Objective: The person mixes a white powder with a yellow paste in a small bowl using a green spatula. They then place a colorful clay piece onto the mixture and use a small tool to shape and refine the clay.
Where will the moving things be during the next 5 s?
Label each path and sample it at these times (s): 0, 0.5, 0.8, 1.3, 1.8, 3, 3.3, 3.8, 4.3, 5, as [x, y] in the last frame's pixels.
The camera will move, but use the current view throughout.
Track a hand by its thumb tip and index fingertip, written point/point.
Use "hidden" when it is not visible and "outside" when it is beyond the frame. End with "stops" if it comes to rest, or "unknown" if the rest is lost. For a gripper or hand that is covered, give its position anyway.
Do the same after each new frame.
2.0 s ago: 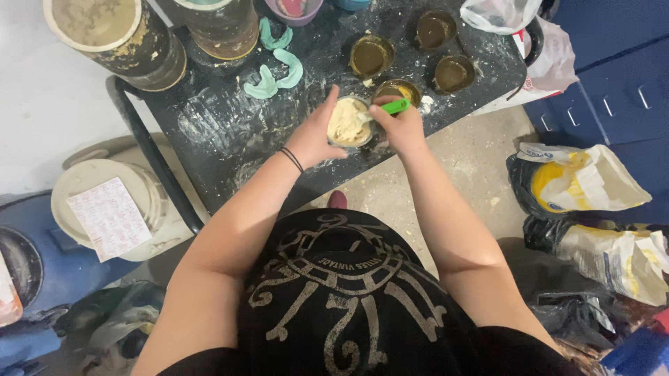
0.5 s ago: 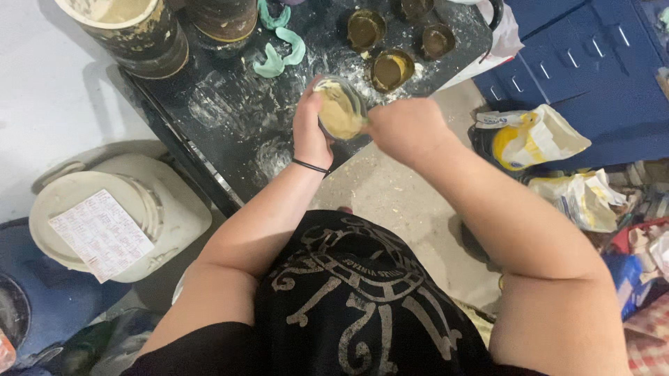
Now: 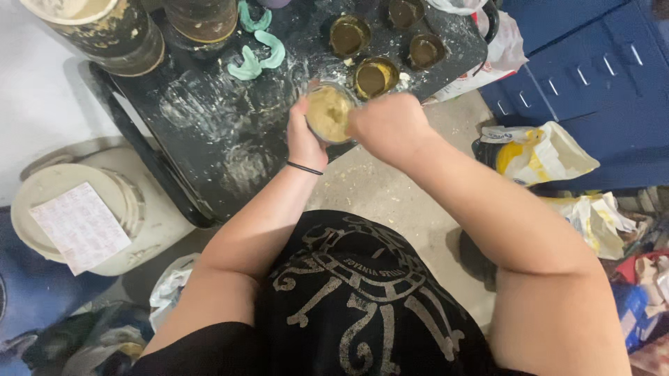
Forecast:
small clear mixing bowl: [330, 113] [363, 112] [381, 119] [368, 96] [361, 78] [356, 73] [366, 76] [377, 76] [378, 75] [370, 73]
green spatula: [361, 114] [392, 100] [408, 104] hidden hidden hidden hidden [398, 49] hidden hidden
left hand: [304, 95]/[317, 91] [332, 103]/[358, 94] [352, 107]/[369, 97] [339, 78]/[355, 75] [333, 57]/[349, 57] [330, 50]/[347, 48] [339, 55]/[353, 55] [351, 62]/[363, 60] [354, 59]/[366, 58] [342, 59]/[354, 56]
right hand: [362, 124]/[370, 136] [391, 103]/[412, 96] [413, 102]/[426, 98] [404, 98]/[413, 99] [405, 69]/[419, 73] [398, 70]/[404, 74] [410, 68]/[418, 71] [402, 43]/[419, 42] [406, 53]/[415, 52] [416, 58]/[423, 63]

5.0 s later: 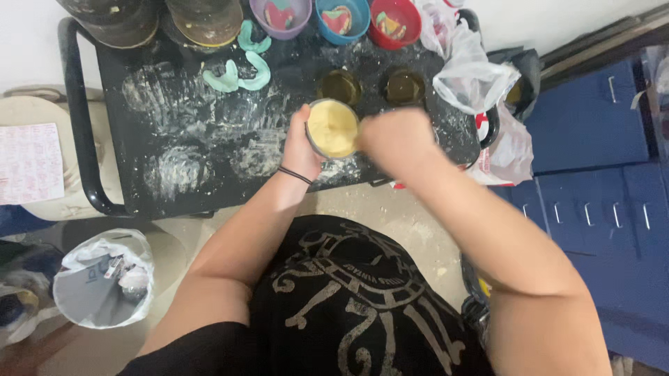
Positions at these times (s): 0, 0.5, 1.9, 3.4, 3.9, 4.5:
small clear mixing bowl: [333, 128] [344, 136] [361, 151] [342, 135] [347, 137] [355, 136]
green spatula: hidden [375, 133] [374, 120] [362, 152] [374, 146] [388, 139]
left hand: [306, 105]/[325, 107] [313, 104]/[340, 110] [352, 131]/[359, 115] [314, 112]/[332, 109] [321, 114]/[339, 114] [327, 105]/[352, 109]
right hand: [373, 133]/[380, 140] [388, 137]/[382, 127] [405, 113]/[396, 108] [383, 149]/[389, 154] [392, 142]/[398, 146] [396, 137]/[391, 137]

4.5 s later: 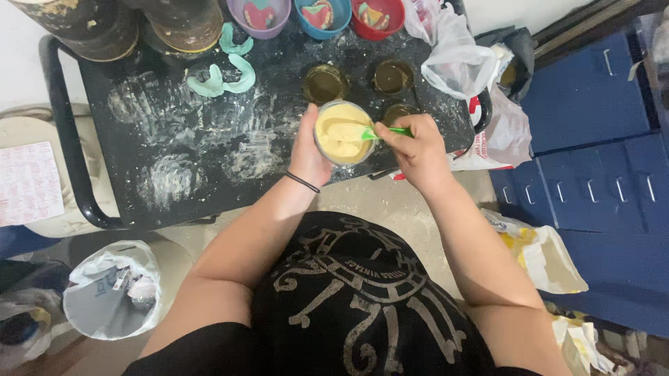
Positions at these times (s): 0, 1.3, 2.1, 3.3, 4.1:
small clear mixing bowl: [344, 133] [328, 130] [326, 118] [327, 133] [290, 120]
green spatula: [376, 134] [354, 146] [344, 144] [347, 117] [366, 129]
left hand: [312, 104]/[339, 106] [306, 113]/[309, 101] [293, 102]/[310, 91] [313, 113]/[315, 101] [247, 114]/[278, 110]
right hand: [384, 132]/[379, 132] [359, 143]/[372, 153] [350, 146]/[353, 156] [370, 119]/[357, 108] [374, 137]/[374, 137]

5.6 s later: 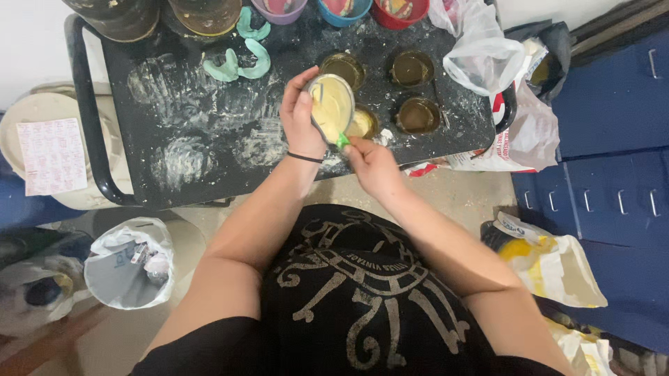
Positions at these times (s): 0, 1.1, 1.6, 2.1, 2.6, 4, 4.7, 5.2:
small clear mixing bowl: [330, 109] [305, 106] [307, 106] [342, 112] [342, 116] [367, 122] [345, 103] [292, 106]
green spatula: [342, 140] [370, 124] [379, 122] [362, 116] [363, 125] [381, 90] [346, 141] [367, 124]
left hand: [310, 93]/[314, 74] [263, 89]/[281, 83] [267, 90]/[289, 79] [320, 86]/[334, 84] [326, 89]/[339, 87] [358, 127]/[361, 90] [317, 102]/[328, 75] [260, 94]/[267, 89]
right hand: [344, 147]/[338, 144] [391, 127]/[373, 120] [399, 128]/[384, 120] [384, 127]/[374, 116] [383, 133]/[378, 124] [394, 84]/[390, 80] [365, 154]/[351, 148] [384, 131]/[380, 121]

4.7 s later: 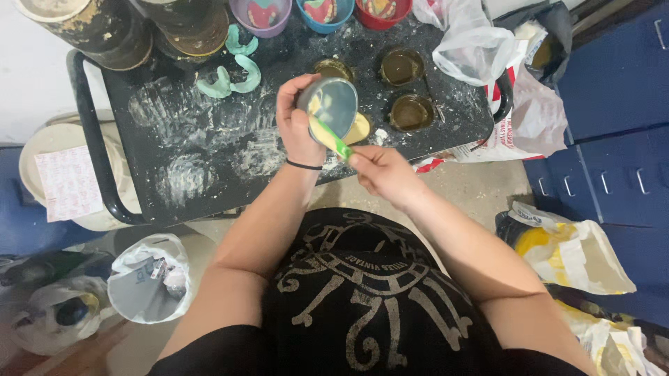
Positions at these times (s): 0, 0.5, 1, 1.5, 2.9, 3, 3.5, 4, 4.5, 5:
small clear mixing bowl: [329, 109] [282, 116] [286, 120] [297, 118] [265, 113] stops
green spatula: [338, 145] [360, 126] [361, 117] [378, 119] [278, 85] [255, 101] stops
round brass mold flask: [353, 127] [353, 127] [353, 127] [353, 127] [353, 127] [353, 127] [338, 128] [336, 140] stops
pink, green and yellow dental model: [379, 7] [379, 7] [379, 7] [379, 7] [379, 7] [379, 7] [379, 7] [379, 7] outside outside
left hand: [299, 111]/[310, 83] [248, 107]/[256, 101] [254, 109]/[261, 102] [265, 103]/[274, 99] [250, 132]/[241, 120] [249, 129]/[242, 122] [269, 165]/[273, 161] [285, 159]/[290, 156] [285, 160]/[289, 157] [277, 170]/[280, 167]
right hand: [354, 157]/[342, 152] [377, 132]/[371, 123] [377, 122]/[372, 112] [386, 127]/[379, 113] [289, 106]/[286, 102] [271, 109]/[266, 94] [331, 155]/[338, 102] [332, 147]/[337, 95] outside outside

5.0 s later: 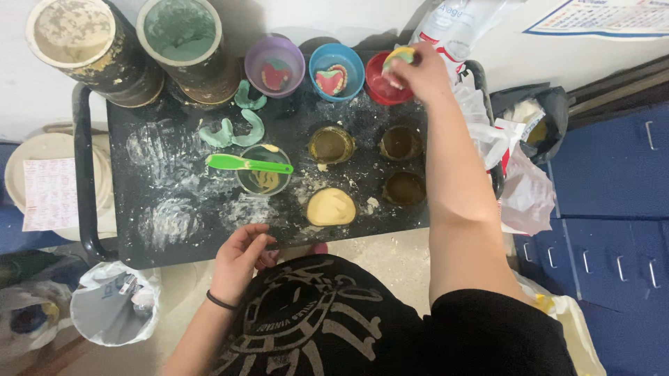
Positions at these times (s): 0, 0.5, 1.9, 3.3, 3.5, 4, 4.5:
pink, green and yellow dental model: [400, 60] [423, 51] [465, 312] [333, 211] stops
left hand: [263, 236]/[267, 231] [265, 242]/[270, 234] [220, 278]/[231, 272] [303, 256]/[307, 244] [312, 232]/[313, 215] [319, 234]/[325, 212] [319, 232]/[325, 213]
right hand: [393, 63]/[404, 53] [424, 57]/[439, 54] [465, 317]/[480, 306] [339, 208]/[343, 187] [361, 202]/[360, 200] [351, 217]/[348, 210] [350, 217]/[347, 209]

